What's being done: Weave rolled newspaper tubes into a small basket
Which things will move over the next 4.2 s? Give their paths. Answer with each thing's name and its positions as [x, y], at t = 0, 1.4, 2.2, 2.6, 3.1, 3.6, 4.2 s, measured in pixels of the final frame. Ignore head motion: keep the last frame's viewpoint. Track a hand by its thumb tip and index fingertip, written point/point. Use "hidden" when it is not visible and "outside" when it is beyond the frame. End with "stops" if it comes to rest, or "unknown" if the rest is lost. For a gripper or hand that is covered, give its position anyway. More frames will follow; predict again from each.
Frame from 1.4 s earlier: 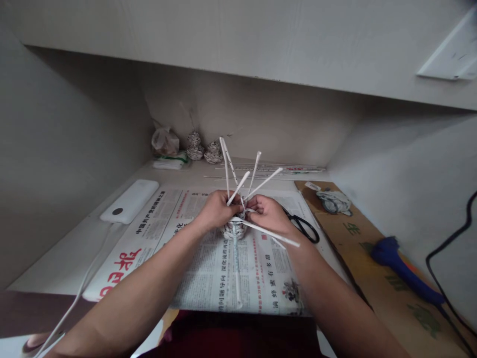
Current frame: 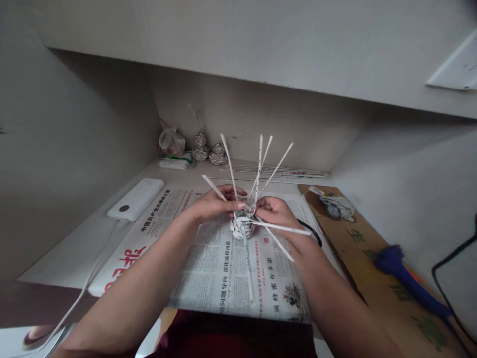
left hand: [246, 206]/[247, 197] [250, 207]/[249, 205] [248, 211]/[249, 207] stops

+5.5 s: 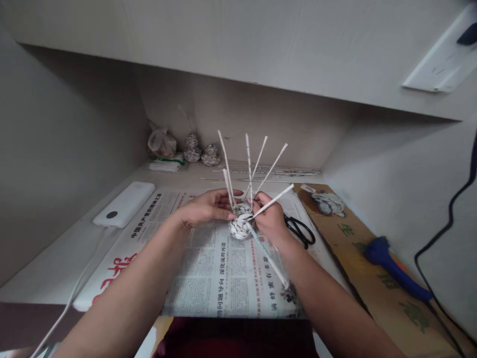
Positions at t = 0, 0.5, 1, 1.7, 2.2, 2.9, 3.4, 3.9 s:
partly woven newspaper basket with protruding tubes: [241, 222] [239, 227] [241, 225] [241, 229] [238, 235] [233, 227] stops
left hand: [237, 217]/[244, 196] [239, 206]/[241, 206] [238, 210]/[245, 200] [243, 213]/[243, 205] [243, 220]/[244, 215] [238, 214]/[238, 210] stops
right hand: [250, 202]/[253, 209] [245, 207]/[247, 213] [246, 202]/[251, 207] [243, 205]/[241, 209] [243, 208]/[238, 211] [244, 212]/[243, 209] [243, 216]/[246, 218] [247, 206]/[246, 207]

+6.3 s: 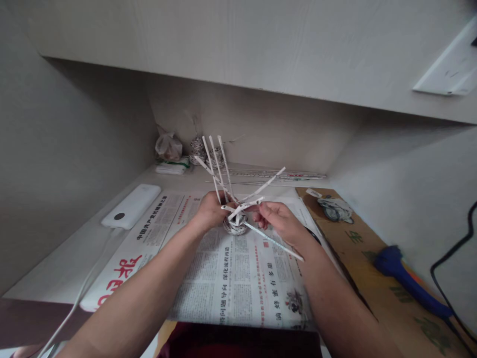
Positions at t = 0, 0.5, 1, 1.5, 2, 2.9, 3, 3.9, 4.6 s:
partly woven newspaper basket with protruding tubes: [236, 222] [238, 223] [238, 224] [245, 227] [248, 229] [242, 227] stops
left hand: [237, 206]/[236, 206] [241, 206]/[235, 207] [241, 206]/[238, 208] [248, 209]/[246, 208] [251, 211]/[252, 209] [243, 211]/[253, 213] [243, 212]/[253, 212] [249, 210]/[244, 206] [247, 211]/[244, 209]
right hand: [257, 205]/[252, 219] [256, 205]/[248, 199] [250, 212]/[247, 209] [252, 207]/[251, 207] [256, 207]/[257, 208] [252, 208]/[249, 204] [250, 210]/[248, 204] unknown

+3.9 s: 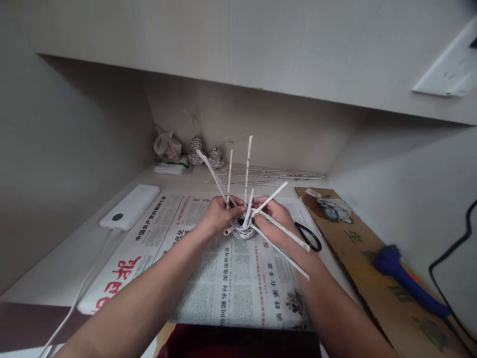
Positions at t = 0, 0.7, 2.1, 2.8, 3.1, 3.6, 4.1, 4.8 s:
partly woven newspaper basket with protruding tubes: [243, 226] [243, 226] [245, 224] [252, 227] [252, 230] [251, 232] stops
left hand: [249, 210]/[244, 207] [247, 211]/[244, 209] [249, 210]/[246, 209] [240, 224]/[254, 205] [239, 226]/[253, 210] [246, 219]/[248, 208] [245, 213]/[249, 209] [245, 214]/[251, 209]

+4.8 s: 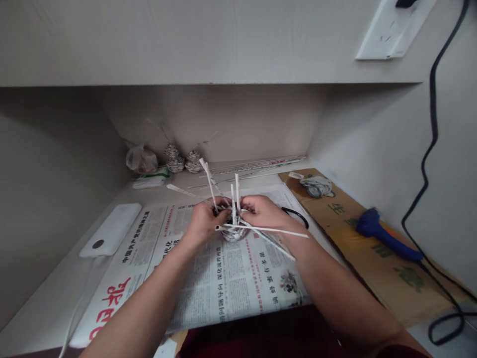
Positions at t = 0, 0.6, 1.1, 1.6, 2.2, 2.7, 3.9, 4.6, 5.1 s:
right hand: [240, 214]/[232, 212] [243, 218]/[232, 212] [244, 218]/[235, 217] [243, 216]/[236, 218] [240, 208]/[231, 208] [241, 214]/[236, 210] [240, 205]/[235, 200] [234, 214]/[236, 211] [238, 219]/[236, 214]

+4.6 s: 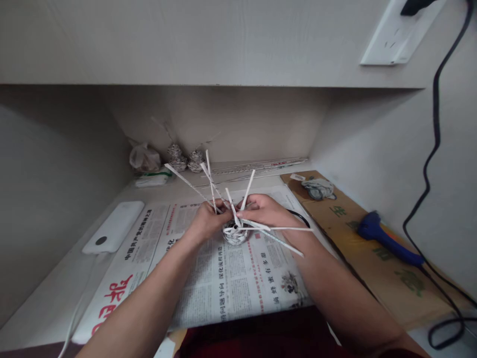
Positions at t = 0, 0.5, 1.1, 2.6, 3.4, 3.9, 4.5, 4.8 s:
right hand: [237, 214]/[238, 211] [240, 219]/[238, 214] [240, 209]/[242, 213] [245, 219]/[240, 213] [243, 214]/[237, 215] [234, 214]/[231, 214] [236, 235]/[237, 214] [240, 214]/[242, 213]

